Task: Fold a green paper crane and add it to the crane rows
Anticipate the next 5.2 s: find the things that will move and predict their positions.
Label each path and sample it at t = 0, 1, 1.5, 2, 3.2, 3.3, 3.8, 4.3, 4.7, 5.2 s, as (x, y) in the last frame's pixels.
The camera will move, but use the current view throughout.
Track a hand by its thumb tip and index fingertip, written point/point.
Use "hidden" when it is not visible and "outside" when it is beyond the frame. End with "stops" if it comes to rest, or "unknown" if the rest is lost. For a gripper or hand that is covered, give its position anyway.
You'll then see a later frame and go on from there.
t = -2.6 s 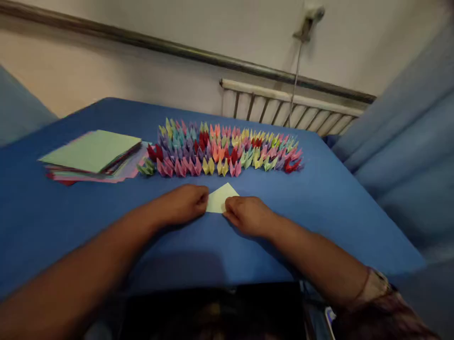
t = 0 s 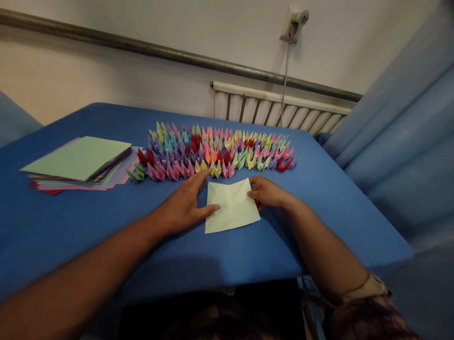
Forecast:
light green origami paper: (231, 206) (235, 197) (232, 200) (231, 200) (231, 200) (230, 200) (233, 200) (232, 205) (231, 206) (233, 210)
left hand: (219, 208)/(216, 172) (219, 207)/(224, 206) (222, 201)/(221, 183) (217, 203)/(225, 184) (224, 246)/(225, 204) (227, 249)/(231, 206) (223, 228)/(224, 196) (221, 212)/(228, 198) (220, 209)/(231, 191) (218, 207)/(225, 208)
right hand: (250, 197)/(243, 191) (249, 199)/(242, 189) (244, 204)/(241, 192) (242, 192)/(240, 185) (239, 197)/(248, 202) (233, 198)/(241, 202) (253, 185)/(260, 191) (242, 199)/(245, 196) (237, 202)/(234, 202) (239, 188)/(238, 185)

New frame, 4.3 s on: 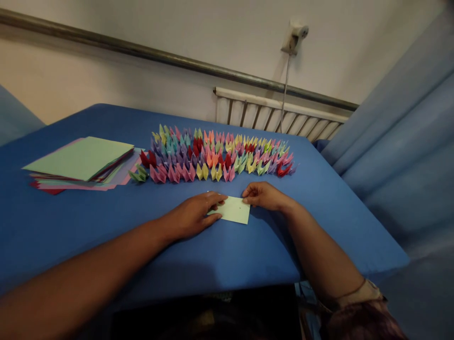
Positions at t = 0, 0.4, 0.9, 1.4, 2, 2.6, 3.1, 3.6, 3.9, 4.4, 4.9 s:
light green origami paper: (231, 209) (230, 209) (233, 213) (227, 217) (223, 201) (220, 200) (220, 200) (220, 202) (222, 202) (218, 202) (218, 202)
left hand: (221, 215)/(229, 201) (220, 212)/(231, 194) (219, 210)/(225, 211) (211, 213)/(227, 195) (208, 207)/(210, 205) (200, 206)/(200, 190) (229, 252)/(226, 205) (227, 246)/(220, 203) (225, 246)/(222, 205) (187, 166)/(190, 162) (200, 170)/(198, 175)
right hand: (242, 203)/(244, 200) (237, 205)/(234, 206) (240, 191)/(238, 189) (239, 204)/(235, 200) (251, 216)/(237, 204) (239, 204)/(242, 198) (210, 233)/(221, 199) (224, 208)/(234, 188) (242, 199)/(237, 188) (240, 197)/(236, 187) (238, 200)/(233, 188)

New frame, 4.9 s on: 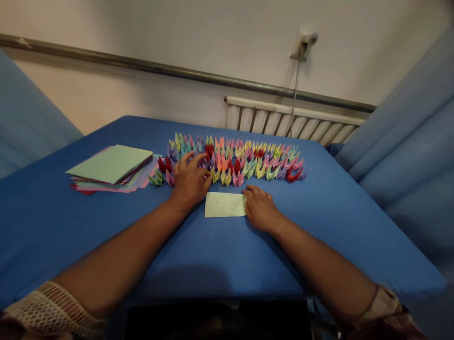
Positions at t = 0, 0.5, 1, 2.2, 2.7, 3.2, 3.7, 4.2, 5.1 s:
left hand: (211, 174)/(209, 179) (211, 175)/(211, 179) (212, 175)/(211, 180) (210, 176)/(205, 183) (210, 171)/(209, 175) (207, 171)/(209, 173) (206, 171)/(208, 173) (205, 170)/(207, 169) (194, 169)/(202, 159)

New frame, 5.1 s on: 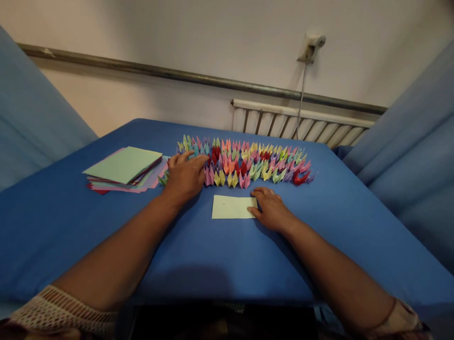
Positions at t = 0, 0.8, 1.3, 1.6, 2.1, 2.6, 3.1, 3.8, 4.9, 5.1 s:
left hand: (202, 170)/(210, 160) (208, 182)/(205, 178) (204, 178)/(205, 180) (204, 178)/(204, 178) (204, 178)/(204, 179) (205, 177)/(204, 181) (204, 179)/(202, 184) (202, 178)/(201, 183) (226, 210)/(226, 196) (227, 210)/(224, 199)

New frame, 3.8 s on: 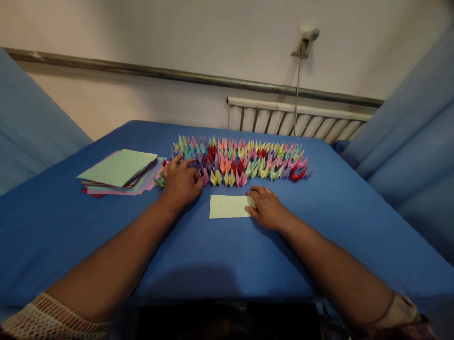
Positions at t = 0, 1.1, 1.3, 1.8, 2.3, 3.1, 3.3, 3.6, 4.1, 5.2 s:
light green origami paper: (232, 207) (234, 206) (234, 205) (235, 200) (237, 189) (236, 186) (236, 190) (237, 198) (243, 198) (237, 198)
left hand: (199, 179)/(197, 183) (224, 210)/(223, 195) (224, 210)/(221, 198) (226, 201)/(227, 187) (229, 191)/(229, 191) (227, 190)/(226, 190) (228, 194)/(226, 193) (234, 199)/(233, 193) (236, 202)/(225, 199) (232, 192)/(227, 189)
right hand: (248, 207)/(247, 193) (246, 210)/(250, 197) (246, 211)/(250, 199) (243, 205)/(245, 185) (249, 187)/(250, 188) (247, 194)/(245, 193) (243, 201)/(241, 194) (237, 205)/(236, 204) (238, 205)/(235, 205) (242, 195)/(247, 201)

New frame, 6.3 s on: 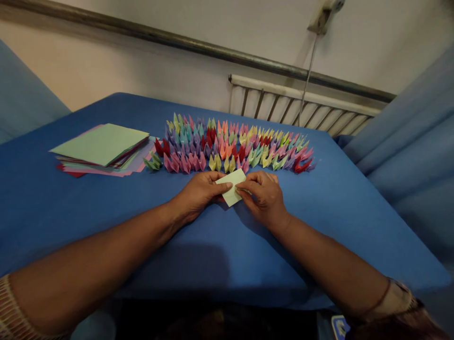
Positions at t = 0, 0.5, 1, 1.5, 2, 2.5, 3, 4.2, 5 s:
left hand: (235, 186)/(232, 183) (235, 186)/(233, 182) (239, 189)/(236, 184) (235, 184)/(232, 179) (236, 187)/(235, 183) (236, 188)/(236, 183) (238, 189)/(236, 184) (235, 195)/(234, 181) (235, 197)/(234, 183)
right hand: (239, 190)/(238, 190) (261, 173)/(261, 176) (241, 192)/(245, 175) (257, 184)/(255, 172) (241, 190)/(244, 192) (241, 192)/(244, 192) (241, 191)/(244, 193) (239, 193)/(239, 179) (237, 193)/(239, 184)

